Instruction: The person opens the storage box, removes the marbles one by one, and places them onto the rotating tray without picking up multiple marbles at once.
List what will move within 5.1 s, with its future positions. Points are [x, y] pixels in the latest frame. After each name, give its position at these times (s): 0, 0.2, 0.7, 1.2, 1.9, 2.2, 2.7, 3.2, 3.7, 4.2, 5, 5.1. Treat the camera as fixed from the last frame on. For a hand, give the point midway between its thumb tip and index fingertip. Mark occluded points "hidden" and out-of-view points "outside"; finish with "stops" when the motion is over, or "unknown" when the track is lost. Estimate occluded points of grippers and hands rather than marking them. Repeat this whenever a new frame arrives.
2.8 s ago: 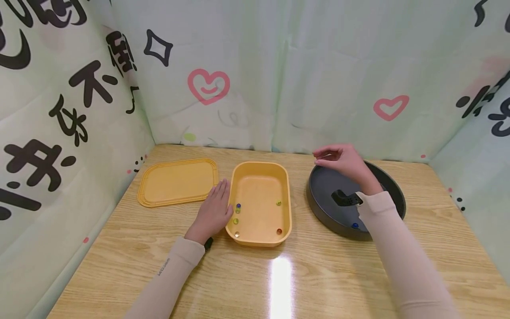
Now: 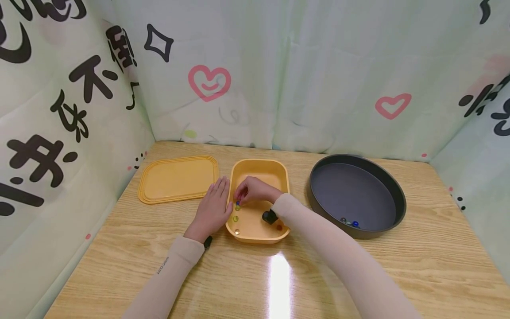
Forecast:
blue glass marble: [237, 204] [237, 204] [240, 204] [241, 197] [257, 180] [272, 173] [303, 165] [329, 165] [346, 168] [352, 171] [357, 176] [357, 176]
right hand: [245, 201] [245, 203] [246, 204] [247, 198] [263, 181] [278, 175] [307, 168] [334, 167] [349, 169] [355, 172] [360, 176] [360, 176]

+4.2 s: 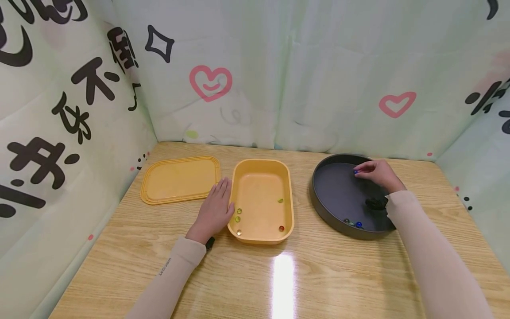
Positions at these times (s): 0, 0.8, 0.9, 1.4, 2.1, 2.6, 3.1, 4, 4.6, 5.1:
blue glass marble: [355, 171] [360, 175] [360, 175] [358, 176] [337, 210] stops
right hand: [359, 172] [364, 176] [364, 176] [365, 177] [365, 166] [339, 159] [303, 158] [255, 182] [247, 190] [246, 200]

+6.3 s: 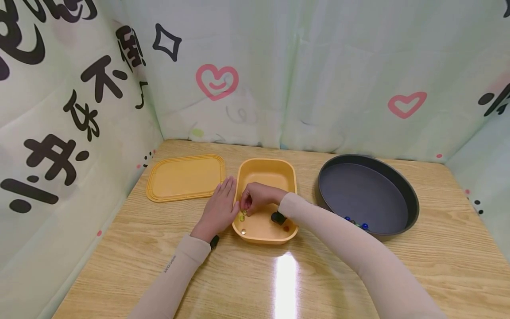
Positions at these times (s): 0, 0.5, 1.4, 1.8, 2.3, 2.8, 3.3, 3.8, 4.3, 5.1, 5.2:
yellow-green glass marble: [245, 213] [247, 209] [264, 189] [289, 180] [326, 170] [342, 169] [347, 175] [350, 181] [350, 182] stops
right hand: [253, 211] [254, 209] [270, 191] [295, 182] [330, 173] [346, 170] [351, 175] [354, 182] [354, 183] [354, 173] [351, 171]

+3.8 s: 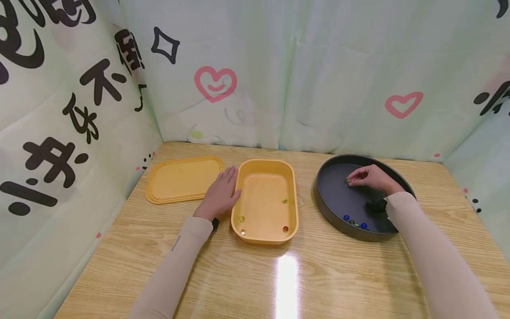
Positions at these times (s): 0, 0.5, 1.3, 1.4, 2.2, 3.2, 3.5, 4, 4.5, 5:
yellow-green glass marble: [348, 181] [348, 182] [355, 222] stops
yellow-green glass marble: [241, 219] [241, 219] [241, 219] [241, 219] [241, 219] [241, 219] [241, 219] [241, 219] [242, 220] [245, 229]
right hand: [353, 182] [353, 183] [352, 173] [350, 171] [304, 163] [255, 197] [252, 203] [251, 210] [250, 218] [252, 227]

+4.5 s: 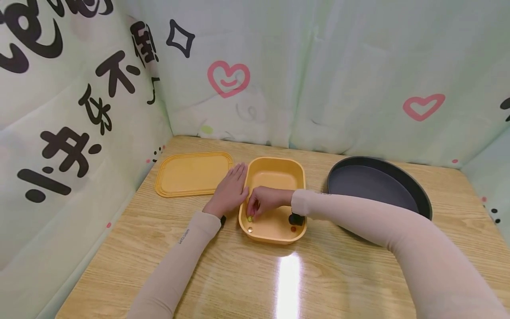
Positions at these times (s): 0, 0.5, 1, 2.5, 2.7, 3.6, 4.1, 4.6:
yellow-green glass marble: [250, 219] [253, 227] [254, 218] [304, 189] [314, 183] [363, 155] [364, 160] [360, 170]
right hand: [258, 217] [259, 226] [260, 217] [309, 190] [319, 184] [366, 157] [367, 161] [364, 171]

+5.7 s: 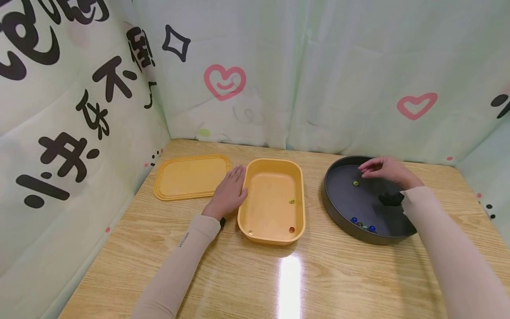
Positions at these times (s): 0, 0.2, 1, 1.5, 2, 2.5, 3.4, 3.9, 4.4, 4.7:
clear glass marble: [251, 232] [251, 232] [251, 232] [251, 232] [251, 232] [255, 230] [257, 220] [263, 204] [290, 171] [313, 156]
right hand: [364, 172] [360, 164] [284, 187] [264, 212] [260, 224] [263, 229] [263, 220] [268, 203] [294, 174] [318, 159]

